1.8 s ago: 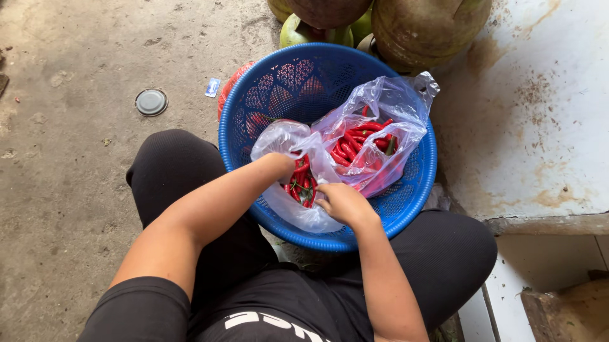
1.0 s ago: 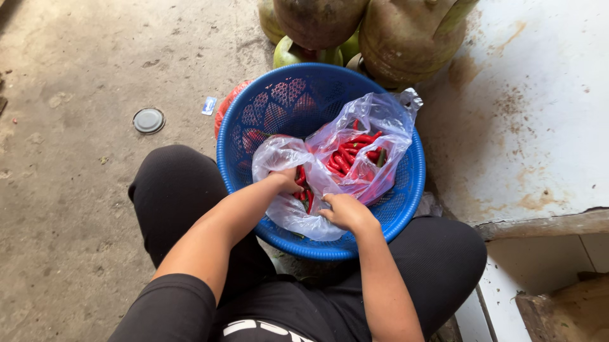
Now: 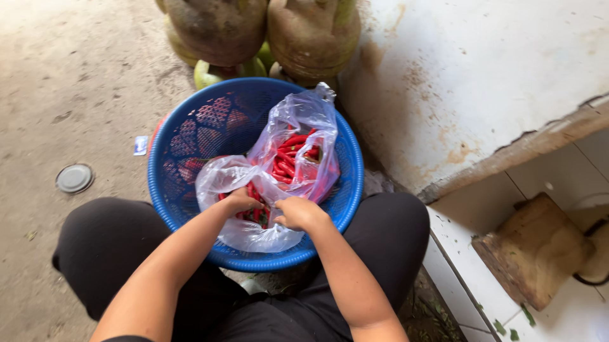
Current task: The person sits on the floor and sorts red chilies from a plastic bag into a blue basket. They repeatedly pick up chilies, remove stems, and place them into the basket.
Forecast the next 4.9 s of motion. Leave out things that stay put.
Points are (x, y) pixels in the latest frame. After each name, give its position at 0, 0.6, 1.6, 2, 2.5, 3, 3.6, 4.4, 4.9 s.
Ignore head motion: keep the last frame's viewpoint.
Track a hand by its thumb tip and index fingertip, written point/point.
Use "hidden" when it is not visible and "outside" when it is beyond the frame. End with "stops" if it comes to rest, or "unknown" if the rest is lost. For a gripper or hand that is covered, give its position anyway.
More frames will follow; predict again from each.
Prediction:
handful of red chilies: (253, 197) (276, 189) (262, 159) (270, 171) (253, 153) (258, 162) (279, 130) hidden hidden
left hand: (265, 206)/(254, 190) (274, 206)/(275, 201) (258, 153)/(266, 154) (269, 159)/(281, 163) (248, 147)/(253, 144) (254, 155)/(258, 157) (290, 137)/(282, 129) (276, 197)/(275, 204) (261, 206)/(251, 194)
right hand: (276, 222)/(278, 209) (289, 201)/(283, 193) (289, 176)/(280, 191) (292, 183)/(282, 194) (280, 174)/(272, 185) (269, 186)/(271, 187) (343, 144)/(329, 144) (314, 189)/(313, 181) (298, 206)/(296, 195)

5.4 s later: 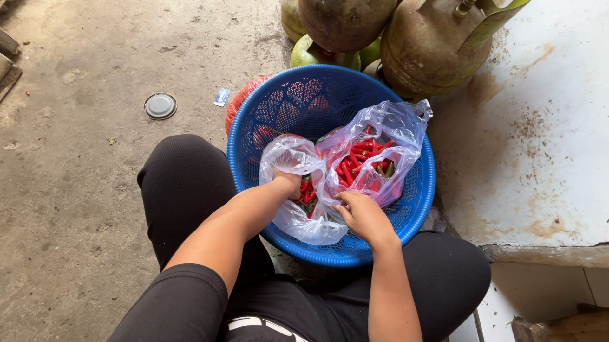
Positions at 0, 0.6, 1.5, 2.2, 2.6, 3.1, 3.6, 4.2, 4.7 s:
handful of red chilies: hidden (311, 172) (334, 186) (344, 183) (346, 174) (333, 152) (336, 168) (329, 152) (332, 166)
left hand: (297, 194)/(298, 172) (315, 181)/(309, 176) (326, 195)/(329, 191) (347, 180)/(351, 183) (347, 173)/(354, 174) (336, 150)/(336, 150) (340, 151)/(342, 165) (327, 146)/(333, 140) (328, 152)/(337, 166)
right hand: (334, 208)/(337, 197) (338, 205)/(340, 194) (351, 182)/(348, 170) (364, 177)/(368, 179) (380, 165)/(385, 174) (349, 174)/(342, 180) (350, 184)/(342, 189) (330, 182)/(327, 176) (326, 192)/(326, 191)

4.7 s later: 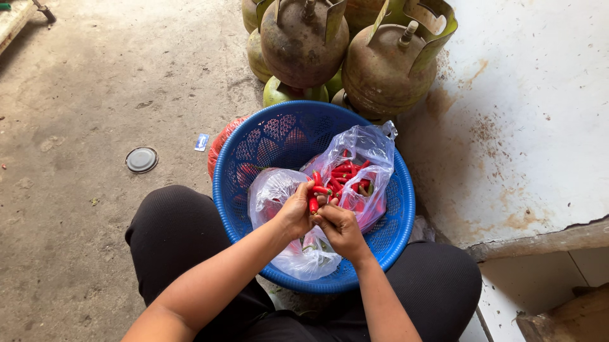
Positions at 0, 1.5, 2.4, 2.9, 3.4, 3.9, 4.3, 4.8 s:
clear whitish plastic bag of chilies: (291, 224) (291, 224) (290, 210) (288, 219) (288, 221) (293, 216) stops
handful of red chilies: hidden hidden hidden hidden hidden (297, 217) (311, 197) (304, 157)
left hand: (310, 180)/(321, 192) (301, 234)/(299, 234) (279, 201)/(283, 188) (278, 250)/(294, 225) (277, 248)/(293, 240) (296, 237)/(294, 231) (314, 200)/(307, 205) (297, 146)/(303, 150)
right hand: (314, 218)/(315, 218) (347, 223)/(349, 215) (312, 246)/(315, 210) (310, 255)/(309, 230) (307, 255)/(308, 233) (317, 245)/(319, 222) (327, 238)/(328, 216) (320, 230)/(320, 218)

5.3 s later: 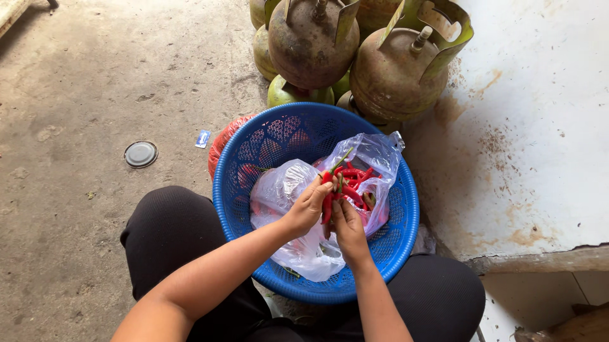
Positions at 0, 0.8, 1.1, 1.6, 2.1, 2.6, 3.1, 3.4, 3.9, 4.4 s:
handful of red chilies: (332, 191) (326, 189) (327, 186) (331, 193) (328, 193) (333, 193) (327, 203) (322, 206) (339, 212) (339, 215)
left hand: (328, 184)/(339, 179) (317, 174)/(326, 180) (323, 178)/(332, 181) (333, 190)/(337, 192) (326, 183)/(334, 191) (337, 188)/(345, 191) (333, 191)/(339, 196) (324, 193)/(332, 198) (347, 209)/(349, 209) (343, 226)/(336, 222)
right hand: (336, 204)/(325, 205) (321, 216)/(323, 221) (352, 197)/(339, 204) (336, 204)/(334, 200) (342, 204)/(342, 207) (353, 199)/(353, 201) (338, 200)/(342, 203) (335, 210)/(335, 202) (365, 201)/(357, 198) (356, 204)/(351, 210)

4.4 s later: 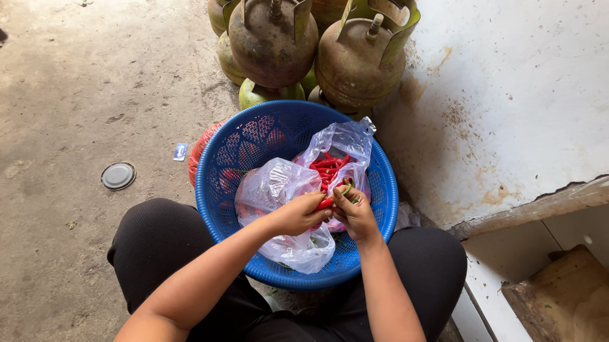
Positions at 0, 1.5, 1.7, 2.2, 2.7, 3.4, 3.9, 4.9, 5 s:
handful of red chilies: (324, 204) (318, 214) (321, 212) (320, 207) (316, 204) (332, 160) hidden hidden hidden
left hand: (329, 214)/(323, 211) (329, 221)/(329, 228) (329, 220)/(330, 221) (323, 219)/(319, 217) (322, 213)/(323, 212) (336, 171)/(337, 152) (321, 167)/(330, 156) (268, 192)/(268, 184) (271, 193)/(272, 185)
right hand: (339, 191)/(336, 198) (336, 188)/(334, 197) (355, 183)/(348, 190) (333, 191)/(332, 201) (358, 177)/(351, 191) (391, 169)/(376, 171) (349, 206)/(354, 210) (337, 223)/(343, 225) (336, 223)/(342, 225)

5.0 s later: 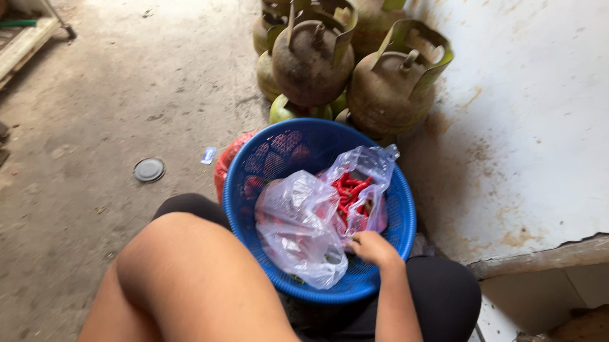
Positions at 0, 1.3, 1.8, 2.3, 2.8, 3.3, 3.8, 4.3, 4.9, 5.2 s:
handful of red chilies: hidden hidden hidden hidden hidden (285, 230) (296, 224) (318, 227) (313, 241) (314, 250)
left hand: (293, 202)/(296, 195) (280, 182)/(284, 174) (326, 214)/(339, 206) outside (275, 211)/(273, 200) (259, 204)/(256, 186) (273, 194)/(280, 187) (310, 228)/(325, 209) (308, 228)/(313, 222) (314, 234)/(319, 228)

